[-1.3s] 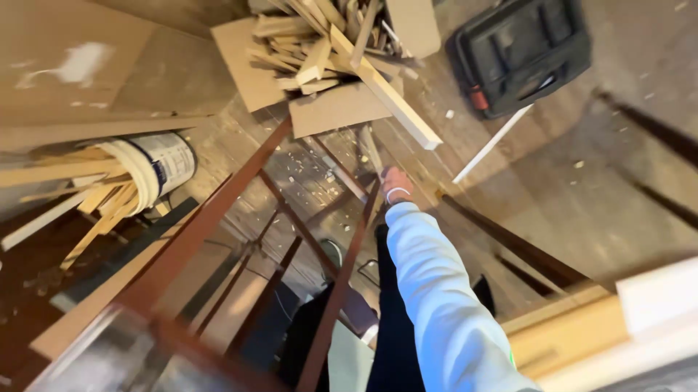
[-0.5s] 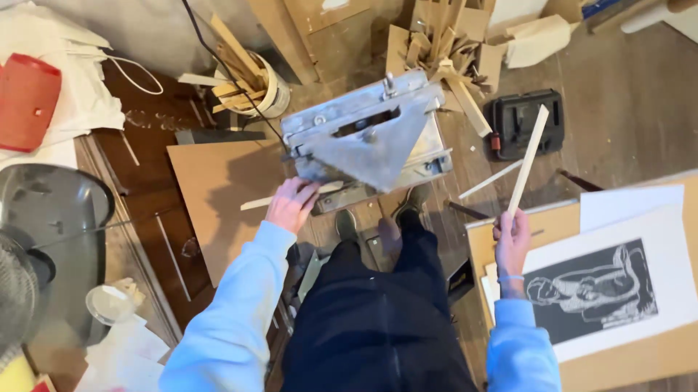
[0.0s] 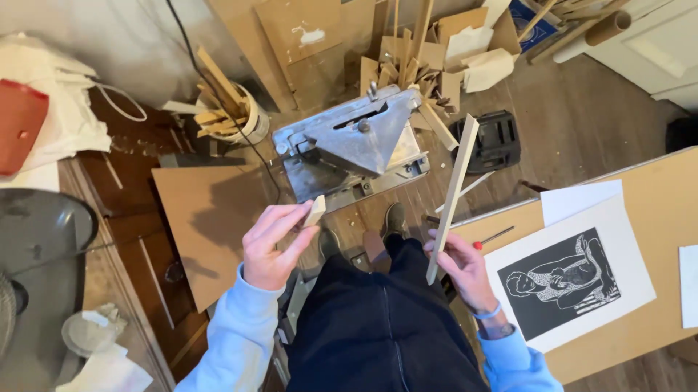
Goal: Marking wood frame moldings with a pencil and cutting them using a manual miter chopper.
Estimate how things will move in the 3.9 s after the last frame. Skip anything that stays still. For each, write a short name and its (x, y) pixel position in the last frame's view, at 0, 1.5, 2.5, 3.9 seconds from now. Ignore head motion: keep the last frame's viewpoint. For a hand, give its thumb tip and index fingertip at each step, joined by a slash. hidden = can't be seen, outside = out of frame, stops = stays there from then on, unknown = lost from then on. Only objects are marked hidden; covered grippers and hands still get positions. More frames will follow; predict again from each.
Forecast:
short wood molding piece: (453, 196) (369, 178) (371, 193) (543, 279)
short wood molding piece: (314, 212) (349, 196) (353, 201) (537, 272)
left hand: (314, 230)/(308, 204) (352, 215)/(343, 193) (350, 214)/(350, 193) (343, 230)/(346, 200)
right hand: (441, 256)/(436, 233) (361, 209)/(357, 196) (353, 206)/(349, 198) (511, 301)/(516, 288)

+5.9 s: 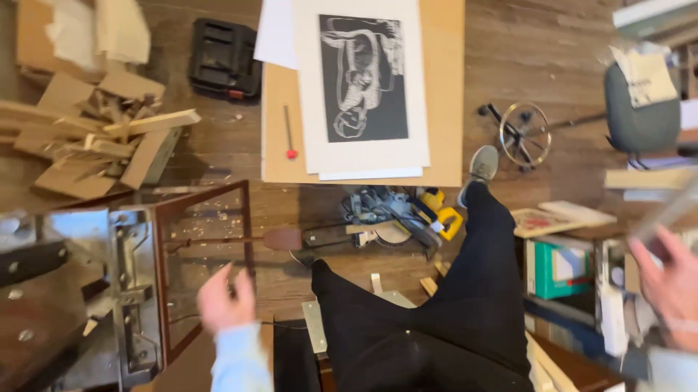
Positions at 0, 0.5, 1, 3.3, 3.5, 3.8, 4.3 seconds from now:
short wood molding piece: (670, 215) (598, 178) (606, 55) outside outside outside outside
short wood molding piece: (663, 209) (593, 175) (602, 57) outside outside outside outside
black pencil with red topper: (288, 131) (292, 126) (252, 127) outside outside outside outside
left hand: (243, 274)/(228, 266) (292, 141)/(282, 144) (280, 140)/(267, 141) outside unknown
right hand: (634, 254)/(643, 252) (593, 191)/(584, 205) (594, 100)/(592, 87) outside outside outside outside

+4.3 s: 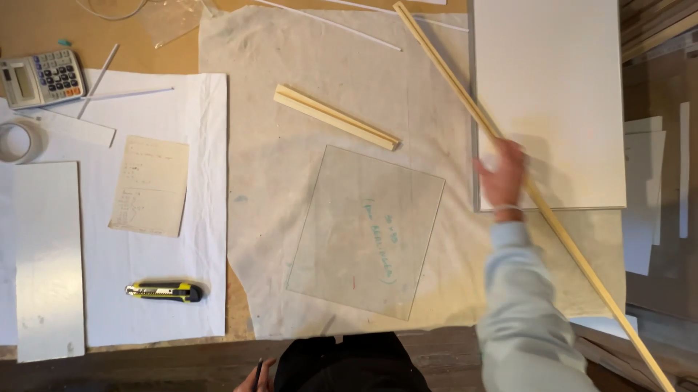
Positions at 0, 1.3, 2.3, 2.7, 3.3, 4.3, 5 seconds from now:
black pencil with red topper: (257, 376) (185, 271) (130, 359) (124, 358) (144, 318) outside hidden
long wood molding strip: (534, 194) (412, 263) (351, 306) (382, 282) (324, 267) (183, 332) (196, 324)
left hand: (260, 369)/(269, 359) (235, 248)/(232, 236) (202, 323)/(187, 310) (183, 322)/(186, 310) (173, 297)/(192, 280) outside outside
right hand: (473, 160)/(492, 138) (542, 317)/(542, 320) unknown

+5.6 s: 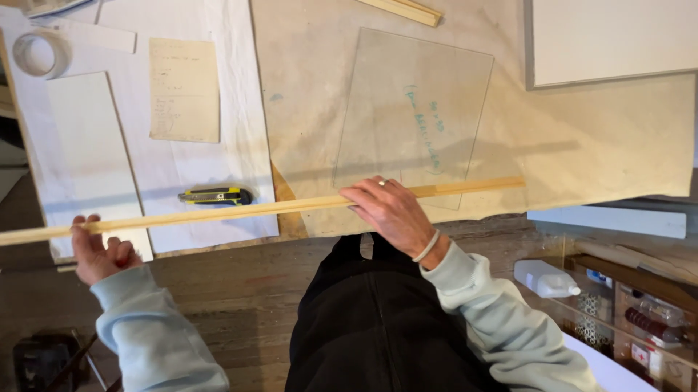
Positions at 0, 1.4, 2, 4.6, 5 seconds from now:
long wood molding strip: (251, 210) outside outside outside outside
left hand: (75, 227)/(81, 218) outside outside outside outside
right hand: (355, 209)/(343, 191) outside outside unknown

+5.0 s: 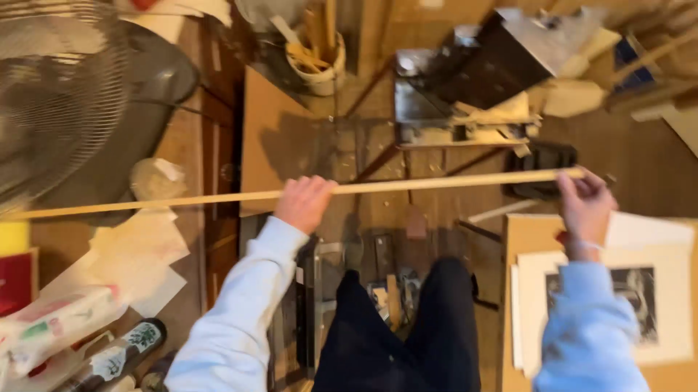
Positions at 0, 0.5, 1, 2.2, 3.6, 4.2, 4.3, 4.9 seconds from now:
black pencil with red topper: (578, 218) (550, 151) (538, 133) (530, 107) hidden (539, 129) (540, 129) (600, 134)
long wood molding strip: (300, 193) (285, 164) (287, 152) (271, 156) (297, 157) (323, 151) (326, 154) (398, 187)
left hand: (328, 193)/(334, 182) (297, 170)/(300, 162) (298, 156)/(301, 147) (291, 162)/(297, 149) (357, 152)/(366, 141) (364, 156)/(367, 148) (364, 160)/(367, 151) (470, 183)/(477, 170)
right hand: (565, 173)/(578, 167) (518, 144)/(533, 140) (517, 125)/(525, 120) (503, 112)/(511, 111) (513, 122)/(516, 114) (516, 125)/(519, 119) (518, 126)/(519, 120) (586, 138)/(580, 123)

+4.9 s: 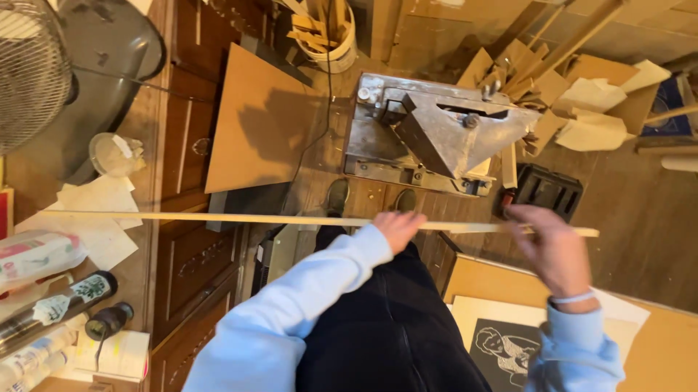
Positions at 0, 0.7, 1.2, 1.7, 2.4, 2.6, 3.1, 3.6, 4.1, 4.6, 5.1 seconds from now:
black pencil with red topper: (526, 230) (666, 281) (503, 211) (484, 194) (381, 215) (379, 210) (374, 201) (387, 216) (401, 239) hidden hidden
long wood molding strip: (327, 221) (320, 235) (448, 313) (440, 309) (417, 348) (413, 354) (416, 385) (399, 358) (363, 309) (366, 243) (327, 204)
metal miter chopper on stand: (431, 133) (431, 133) (431, 133) (420, 133) (430, 141) (435, 140) (428, 132) (447, 144) (444, 151) stops
left hand: (408, 229)/(419, 217) (388, 244)/(396, 230) (474, 322)/(463, 308) (448, 322)/(442, 304) (472, 344)/(459, 345) (459, 346)/(448, 353) (446, 362)/(454, 366) (389, 346)/(387, 337) (349, 306)/(360, 284) (427, 244)/(433, 235) (377, 205)/(388, 194)
right hand: (512, 229)/(512, 212) (626, 239)/(619, 238) (500, 184)/(486, 184) (486, 167)/(474, 179) (378, 195)/(381, 191) (380, 190)/(384, 187) (378, 185)/(386, 183) (389, 199)/(396, 198) (402, 216)/(402, 207) unknown

